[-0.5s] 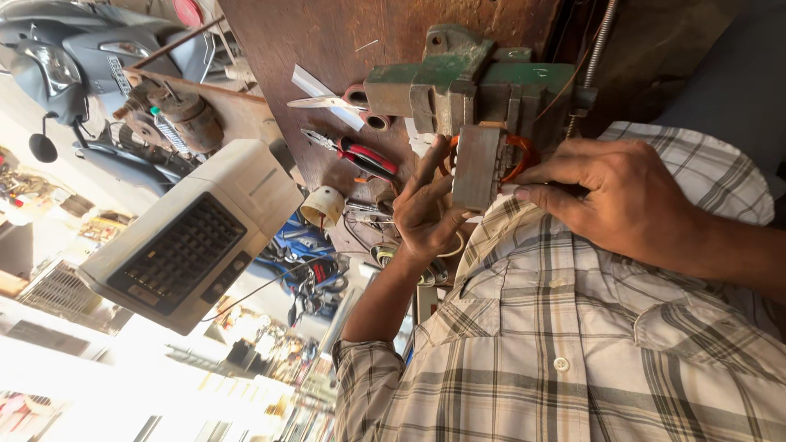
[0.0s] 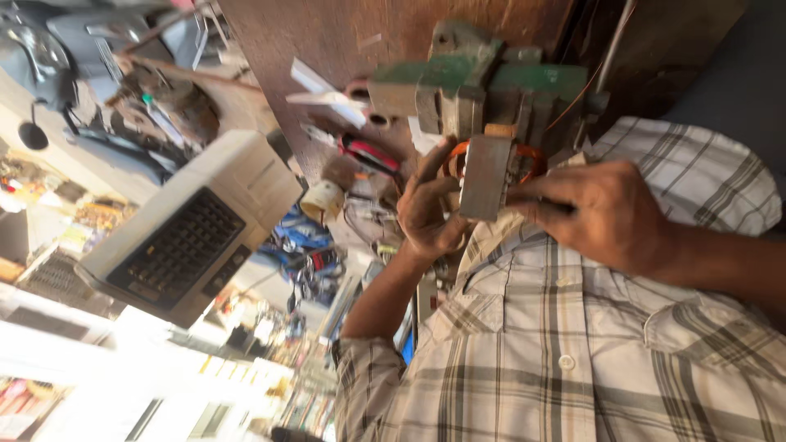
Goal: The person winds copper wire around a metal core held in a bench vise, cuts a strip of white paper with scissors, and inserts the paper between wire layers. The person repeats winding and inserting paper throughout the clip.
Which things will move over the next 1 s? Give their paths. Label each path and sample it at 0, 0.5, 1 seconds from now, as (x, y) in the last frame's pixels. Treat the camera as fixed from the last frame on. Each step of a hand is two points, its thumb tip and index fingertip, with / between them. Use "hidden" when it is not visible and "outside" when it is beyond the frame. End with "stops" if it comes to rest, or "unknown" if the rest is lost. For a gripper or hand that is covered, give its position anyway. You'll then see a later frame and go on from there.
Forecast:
left hand: (473, 211)/(461, 179) (481, 149)/(478, 139) (472, 152)/(475, 167)
right hand: (518, 216)/(516, 200) (539, 205)/(543, 185) (524, 136)/(508, 111)

